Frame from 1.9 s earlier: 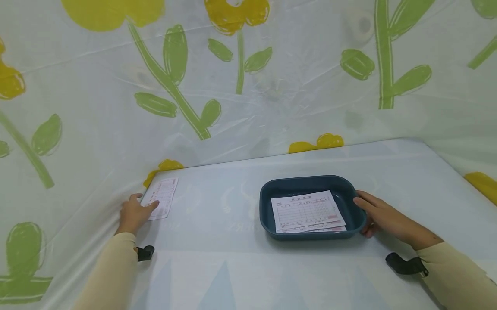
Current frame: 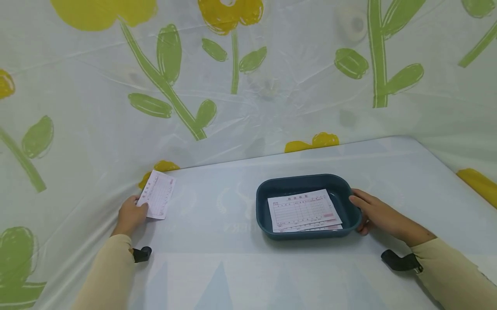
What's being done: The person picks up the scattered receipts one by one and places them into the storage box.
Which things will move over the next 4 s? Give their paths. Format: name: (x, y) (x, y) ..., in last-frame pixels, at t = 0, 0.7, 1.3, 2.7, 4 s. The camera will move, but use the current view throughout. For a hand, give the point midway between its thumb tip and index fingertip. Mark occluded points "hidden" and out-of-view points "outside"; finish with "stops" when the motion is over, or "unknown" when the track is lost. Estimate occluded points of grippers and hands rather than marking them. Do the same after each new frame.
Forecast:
white paper receipt: (157, 195) (183, 182) (211, 179) (290, 185) (297, 205)
left hand: (138, 202) (164, 188) (192, 181) (269, 182) (279, 202)

